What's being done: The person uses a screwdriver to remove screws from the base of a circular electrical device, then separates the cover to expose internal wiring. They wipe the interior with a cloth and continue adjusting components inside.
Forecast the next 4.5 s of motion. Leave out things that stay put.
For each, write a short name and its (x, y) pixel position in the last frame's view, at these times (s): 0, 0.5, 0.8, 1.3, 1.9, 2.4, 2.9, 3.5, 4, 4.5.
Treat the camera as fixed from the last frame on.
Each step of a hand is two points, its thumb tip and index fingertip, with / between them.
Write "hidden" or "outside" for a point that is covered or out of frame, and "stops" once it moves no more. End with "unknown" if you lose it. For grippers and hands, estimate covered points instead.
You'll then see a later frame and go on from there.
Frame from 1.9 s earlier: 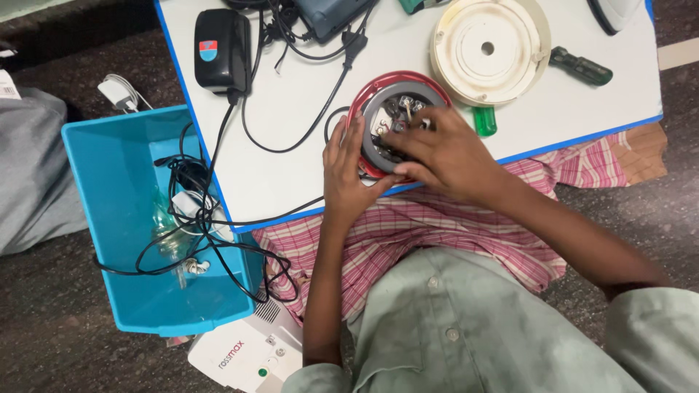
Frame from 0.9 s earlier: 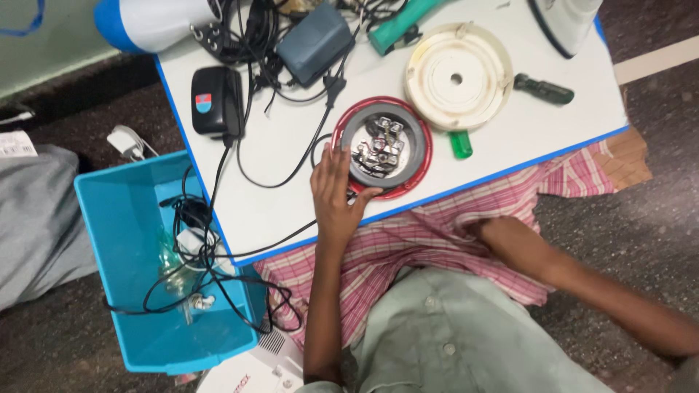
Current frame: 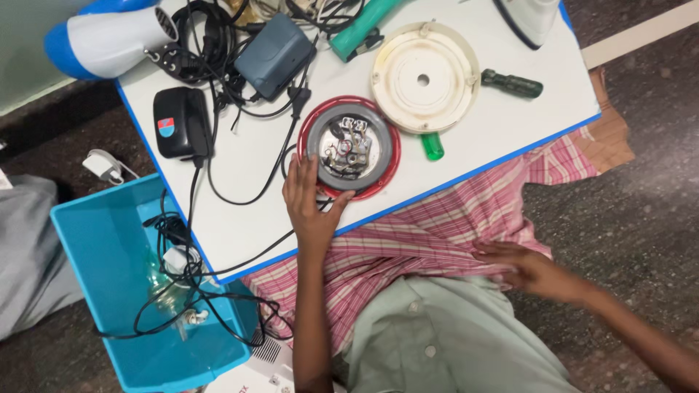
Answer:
pink plaid cloth with a brown edge: (437, 231) (444, 227) (441, 230) (444, 225) (436, 234) (455, 196) (454, 199) (449, 202) (444, 200) (431, 230)
round red and gray electrical device: (349, 147) (353, 153) (348, 148) (367, 155) (377, 162) (375, 170) (380, 171) stops
left hand: (356, 191)/(315, 156) (359, 194)/(319, 160) (354, 194)/(320, 159) (364, 200)/(338, 162) (364, 203)/(350, 163) (374, 215)/(350, 168) (374, 216)/(337, 161) (377, 209)/(346, 160) (376, 216)/(345, 159) (377, 211)/(339, 152)
right hand: (504, 270)/(485, 258) (573, 146)/(578, 144) (430, 179)/(424, 168) (452, 180)/(458, 166) (408, 207)/(385, 189) (375, 200)/(363, 189) (371, 175)/(360, 160) (368, 188)/(347, 169) (366, 200)/(353, 195) (389, 157)/(365, 135)

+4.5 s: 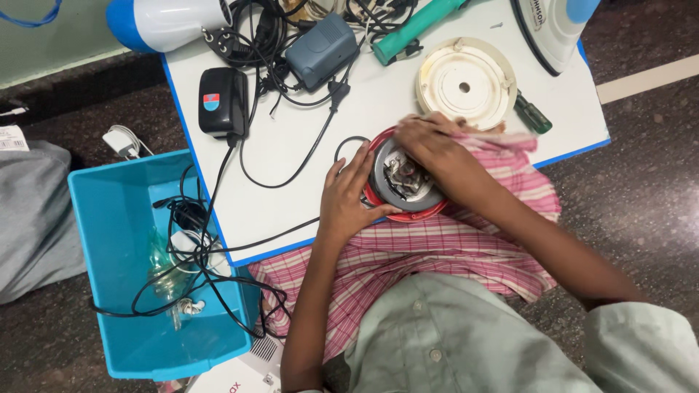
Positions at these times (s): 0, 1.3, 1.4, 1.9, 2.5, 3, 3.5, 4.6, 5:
pink plaid cloth with a brown edge: (464, 229) (500, 205) (501, 208) (479, 245) (478, 243) (474, 240) (465, 250) (501, 214) (507, 209)
round red and gray electrical device: (408, 172) (411, 171) (409, 169) (422, 176) (422, 178) (423, 179) (426, 185) stops
left hand: (400, 213)/(369, 151) (398, 213)/(379, 164) (399, 212)/(381, 164) (410, 217)/(386, 171) (410, 219)/(385, 176) (411, 220)/(384, 176) (416, 234)/(400, 162) (414, 230)/(402, 165) (414, 228)/(399, 162)
right hand: (422, 160)/(403, 135) (421, 208)/(401, 173) (412, 214)/(401, 175) (435, 180)/(436, 172) (435, 198)/(403, 172) (465, 175)/(449, 151) (462, 187)/(465, 182) (420, 197)/(417, 166) (442, 226)/(409, 188)

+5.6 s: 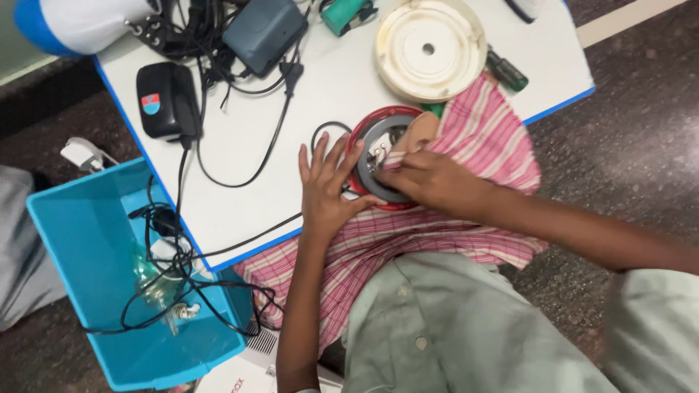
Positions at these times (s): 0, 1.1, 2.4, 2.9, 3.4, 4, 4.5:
pink plaid cloth with a brown edge: (481, 169) (490, 182) (461, 210) (460, 213) (449, 217) (460, 220) (479, 162)
round red and gray electrical device: (394, 157) (398, 161) (390, 147) (394, 146) (398, 153) (403, 146) (395, 148)
left hand: (386, 202)/(361, 141) (389, 208)/(365, 146) (387, 190)/(355, 140) (388, 190)/(357, 142) (386, 192)/(362, 145) (367, 189)/(376, 153) (393, 204)/(348, 144)
right hand: (405, 197)/(378, 175) (404, 180)/(391, 159) (439, 170)/(427, 146) (441, 176)/(414, 151) (436, 184)/(400, 147) (451, 150)/(454, 124) (417, 181)/(400, 160)

